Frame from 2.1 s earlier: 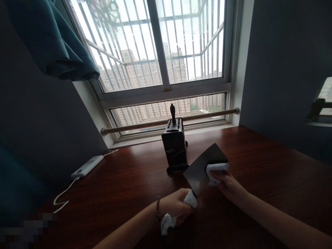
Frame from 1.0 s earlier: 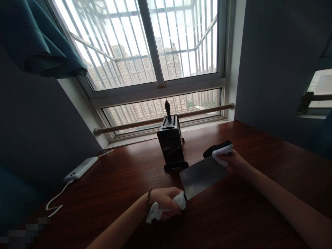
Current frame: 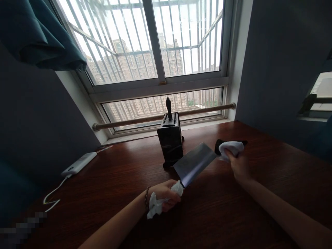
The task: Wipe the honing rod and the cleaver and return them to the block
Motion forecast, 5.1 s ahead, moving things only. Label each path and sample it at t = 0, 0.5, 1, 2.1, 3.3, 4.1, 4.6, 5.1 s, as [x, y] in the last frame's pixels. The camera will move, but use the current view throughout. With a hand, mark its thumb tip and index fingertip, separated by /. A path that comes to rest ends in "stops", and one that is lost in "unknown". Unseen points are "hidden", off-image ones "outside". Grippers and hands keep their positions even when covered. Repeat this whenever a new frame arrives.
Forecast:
steel cleaver: [192, 167] [194, 160] [204, 166] [194, 168] [196, 173] [203, 166] [205, 166] [199, 183]
white and black cloth: [229, 149] [194, 183] [189, 192] [222, 158] hidden [193, 190] [193, 190] [209, 161]
crumpled white tissue: [157, 203] [156, 204] [158, 212] [176, 175] [167, 215] [166, 218] stops
left hand: [181, 201]/[180, 194] [180, 201]/[178, 197] [181, 210]/[180, 207] [176, 180]/[173, 172] [186, 191]/[181, 192] [188, 198]/[181, 195] [187, 199]/[179, 197] [188, 200]/[183, 197]
right hand: [224, 152]/[224, 152] [201, 187]/[189, 177] [197, 193]/[183, 184] [215, 158]/[217, 154] unknown

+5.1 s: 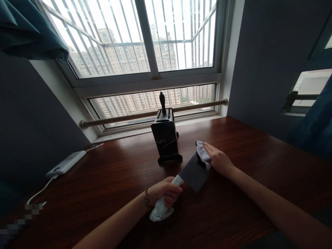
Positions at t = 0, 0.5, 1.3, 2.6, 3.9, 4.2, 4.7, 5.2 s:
steel cleaver: [193, 175] [193, 168] [198, 159] [188, 170] [193, 169] [198, 158] [192, 175] [191, 172]
white and black cloth: [203, 154] [222, 138] [187, 180] [203, 159] [193, 169] [191, 174] [202, 157] [204, 155]
right hand: [212, 156]/[204, 145] [226, 142]/[222, 143] [197, 183]/[180, 176] [212, 164]/[198, 155] [204, 172]/[187, 164] [203, 176]/[185, 169] [211, 159]/[197, 151] [213, 157]/[202, 148]

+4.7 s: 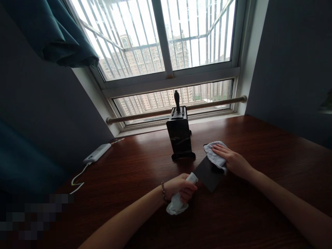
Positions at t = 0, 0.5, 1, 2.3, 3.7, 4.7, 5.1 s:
steel cleaver: [206, 172] [205, 170] [203, 166] [205, 157] [203, 173] [210, 164] [204, 175]
white and black cloth: [216, 156] [219, 154] [220, 154] [208, 176] [211, 162] [207, 166] [213, 160]
left hand: [199, 191]/[192, 186] [197, 187]/[189, 184] [193, 184]/[190, 181] [194, 184]/[187, 182] [197, 189]/[191, 185] stops
right hand: [226, 159]/[211, 150] [229, 157]/[216, 146] [229, 158]/[219, 149] [220, 179]/[201, 175] [223, 167]/[207, 155] [219, 170]/[202, 159] [217, 166]/[205, 157]

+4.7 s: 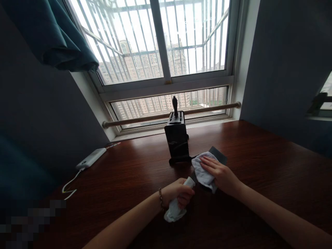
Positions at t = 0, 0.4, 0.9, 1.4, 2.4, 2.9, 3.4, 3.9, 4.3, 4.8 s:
steel cleaver: [207, 168] [201, 179] [205, 175] [210, 176] [206, 172] [203, 168] [197, 164] stops
white and black cloth: [204, 170] [211, 165] [219, 155] [225, 148] [226, 155] [224, 158] [213, 171] [221, 189] [230, 146] [209, 167]
left hand: [195, 195]/[189, 191] [195, 195]/[190, 191] [195, 194]/[189, 190] [195, 196]/[191, 192] [196, 192]/[190, 189] [195, 191]/[189, 188] [192, 187]/[185, 187] [190, 186]/[186, 185] stops
right hand: [216, 174]/[200, 163] [214, 170]/[202, 162] [225, 156]/[218, 150] [227, 149]/[226, 151] [223, 152]/[223, 152] [222, 156]/[223, 155] [210, 169]/[211, 167] [213, 184]/[212, 184] [229, 150]/[229, 149] [211, 168]/[205, 165]

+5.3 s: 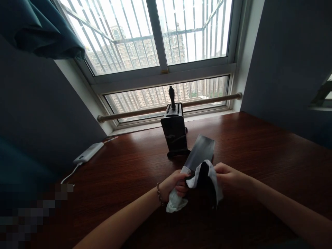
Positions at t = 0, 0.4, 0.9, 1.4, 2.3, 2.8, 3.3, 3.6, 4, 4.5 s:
steel cleaver: [198, 155] [200, 161] [200, 166] [211, 150] [202, 169] stops
white and black cloth: [205, 181] [228, 139] [212, 151] [200, 167] [213, 148] stops
left hand: [191, 177]/[186, 179] [193, 181]/[187, 179] [196, 185]/[189, 182] [196, 186]/[190, 184] [195, 187]/[191, 182] stops
right hand: [210, 176]/[212, 186] [228, 143]/[224, 144] [214, 152]/[209, 146] [204, 174]/[194, 164] [215, 150]/[209, 143] [220, 146]/[214, 139] [218, 147]/[213, 141] [219, 146]/[216, 139] stops

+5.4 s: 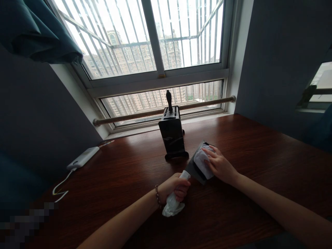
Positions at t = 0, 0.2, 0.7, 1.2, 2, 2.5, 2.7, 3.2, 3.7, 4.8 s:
steel cleaver: [196, 169] [196, 169] [199, 166] [199, 164] [206, 153] [208, 153] [209, 154] [219, 158] [219, 154] [198, 158]
white and black cloth: [203, 161] [203, 161] [215, 146] [222, 137] [194, 171] [193, 171] [194, 174] [199, 178] [204, 171] [198, 181]
left hand: [191, 186]/[184, 183] [191, 186]/[184, 183] [193, 186]/[185, 184] [192, 186]/[186, 183] [191, 186]/[188, 185] [193, 186]/[187, 185] [193, 187]/[188, 186] [192, 196]/[190, 193] [196, 195]/[190, 189] [187, 177]/[177, 183]
right hand: [207, 161]/[202, 160] [206, 162]/[202, 161] [218, 144]/[216, 148] [226, 141]/[222, 146] [200, 179]/[189, 170] [199, 178]/[189, 168] [198, 182]/[187, 172] [197, 175]/[194, 175] [202, 165]/[199, 163] [199, 180]/[191, 178]

